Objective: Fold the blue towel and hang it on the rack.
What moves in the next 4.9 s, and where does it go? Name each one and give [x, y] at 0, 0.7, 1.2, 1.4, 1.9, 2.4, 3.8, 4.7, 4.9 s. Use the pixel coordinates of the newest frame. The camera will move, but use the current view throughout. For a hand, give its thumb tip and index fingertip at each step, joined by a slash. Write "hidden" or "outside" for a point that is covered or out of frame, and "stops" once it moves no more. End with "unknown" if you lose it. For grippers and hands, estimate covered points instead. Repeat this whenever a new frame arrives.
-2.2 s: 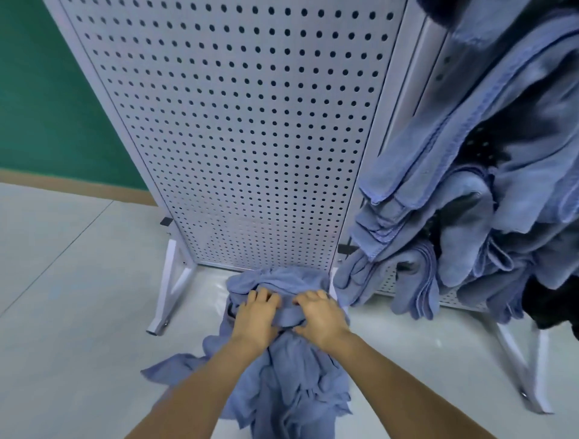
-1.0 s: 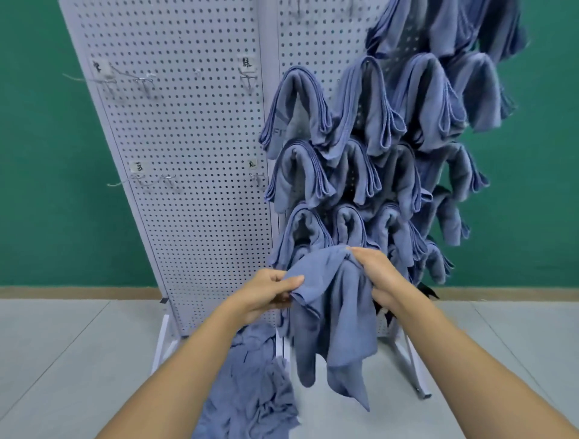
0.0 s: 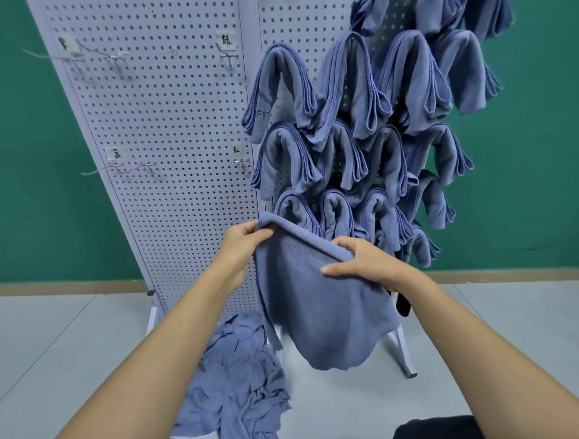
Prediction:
blue towel: [321, 294] [301, 232] [317, 261] [312, 284] [308, 274] [306, 277] [300, 256] [299, 313] [301, 300]
left hand: [271, 230]/[277, 226] [224, 155]/[228, 145] [232, 197]/[221, 203] [237, 222]/[225, 231] [233, 226]/[237, 227] [226, 206]/[237, 204] [208, 197]/[212, 183] [253, 246]/[254, 249] [280, 243]/[282, 243]
right hand: [321, 269]/[326, 261] [390, 170]/[384, 165] [397, 180]/[405, 192] [389, 214]/[392, 223] [386, 224]/[379, 217] [371, 223]/[366, 231] [385, 190]/[382, 178] [339, 243]/[338, 244] [311, 247]/[311, 244]

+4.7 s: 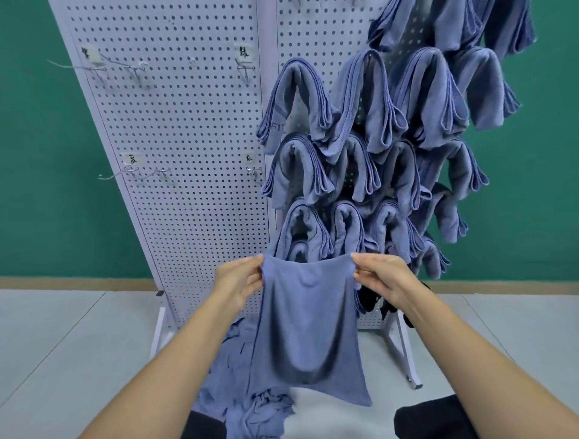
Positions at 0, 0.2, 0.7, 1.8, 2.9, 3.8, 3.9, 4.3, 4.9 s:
blue towel: [308, 326] [310, 314] [307, 330] [347, 303] [335, 206] [343, 202] [340, 205] [372, 236] [324, 195]
left hand: [264, 258]/[265, 260] [291, 256]/[292, 256] [309, 255]/[310, 256] [296, 261]/[287, 253] [235, 188]/[244, 189] [262, 226]/[251, 218] [267, 245]/[266, 238] [378, 211]/[329, 184] [316, 169]/[321, 160]
right hand: [349, 257]/[349, 259] [321, 261]/[321, 258] [319, 268]/[305, 260] [317, 235]/[340, 240] [453, 198]/[437, 190] [430, 139]/[432, 124] [416, 118]/[413, 113] [345, 117]/[346, 122] [387, 167]/[387, 164]

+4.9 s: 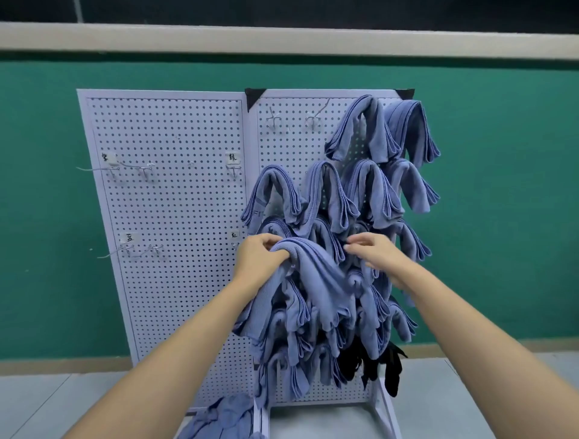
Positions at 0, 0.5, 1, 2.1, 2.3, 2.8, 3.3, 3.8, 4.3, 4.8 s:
blue towel: [299, 267] [313, 194] [332, 80] [323, 116] [325, 125] stops
blue towel: hidden hidden hidden hidden hidden hidden outside outside [230, 437] [261, 370]
left hand: [288, 250]/[291, 243] [295, 195]/[304, 189] [300, 77]/[313, 70] [316, 129]/[309, 107] [307, 135]/[305, 126] [236, 273]/[238, 280] [204, 400]/[203, 407] outside [223, 393]/[220, 399] [273, 310]/[278, 314]
right hand: [344, 247]/[345, 243] [335, 189]/[324, 180] [355, 76]/[352, 73] [328, 136]/[338, 114] [336, 139]/[343, 123] [288, 291]/[287, 295] [256, 411]/[259, 417] outside [246, 410]/[243, 401] [277, 325]/[274, 306]

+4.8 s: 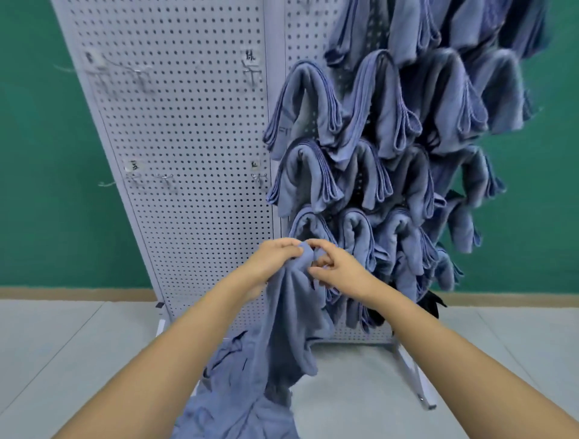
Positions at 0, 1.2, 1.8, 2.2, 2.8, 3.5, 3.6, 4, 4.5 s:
blue towel: [291, 317] [317, 336] [325, 299] [325, 272] [333, 235] [325, 255] [326, 255] [318, 265] [314, 286]
left hand: [304, 250]/[310, 254] [311, 266]/[314, 270] [263, 249]/[265, 251] [255, 189]/[259, 198] [233, 153]/[236, 152] [233, 162]/[234, 164] [239, 164]/[241, 164] [225, 197]/[231, 197] [232, 220]/[239, 226]
right hand: [308, 267]/[304, 246] [345, 272]/[345, 301] [375, 230]/[366, 225] [402, 180]/[397, 182] [430, 144]/[431, 135] [427, 159]/[419, 158] [422, 163]/[415, 161] [414, 202]/[408, 198] [413, 225]/[403, 221]

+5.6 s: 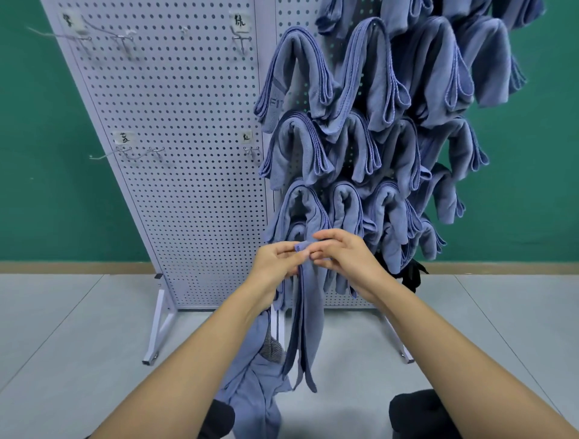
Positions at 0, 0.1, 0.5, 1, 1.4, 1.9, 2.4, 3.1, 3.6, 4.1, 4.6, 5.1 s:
blue towel: [306, 312] [308, 308] [305, 282] [320, 228] [338, 197] [328, 214] [326, 182] [332, 189] [348, 206] [310, 142] [305, 128] [318, 19]
left hand: [308, 251]/[310, 245] [303, 250]/[308, 244] [291, 225]/[299, 220] [278, 251]/[269, 254] [274, 235]/[291, 245] [241, 196]/[238, 193] [204, 159]/[210, 144] [240, 211]/[239, 203] [338, 196]/[304, 169] [282, 166]/[281, 144] [298, 90]/[300, 84] [284, 10]/outside
right hand: [321, 250]/[313, 237] [327, 245]/[321, 230] [312, 236]/[326, 237] [308, 139]/[332, 147] [404, 97]/[399, 112] [425, 194]/[417, 208] [435, 180]/[421, 168] [424, 128]/[421, 120] [318, 83]/[322, 85] [401, 73]/[403, 75] [315, 108]/[315, 93] [352, 10]/outside

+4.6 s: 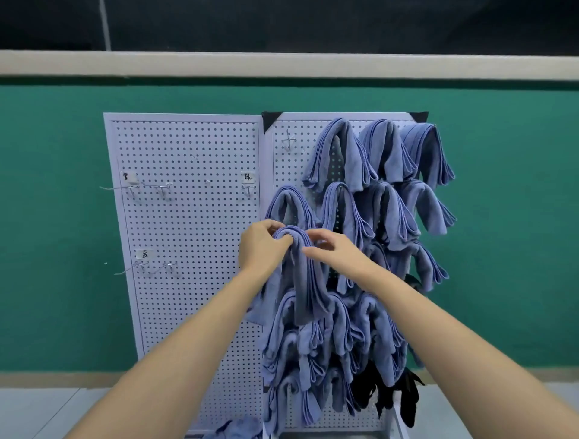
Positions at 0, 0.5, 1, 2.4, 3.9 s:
blue towel: [294, 258] [302, 186] [284, 109] [258, 182] [258, 182]
left hand: [288, 235]/[289, 231] [279, 185]/[288, 175] [262, 103]/[271, 96] [188, 304]/[190, 310] [212, 408]/[219, 407]
right hand: [301, 248]/[301, 235] [323, 185]/[314, 174] [303, 108]/[305, 100] [221, 325]/[222, 327] [227, 421]/[225, 405]

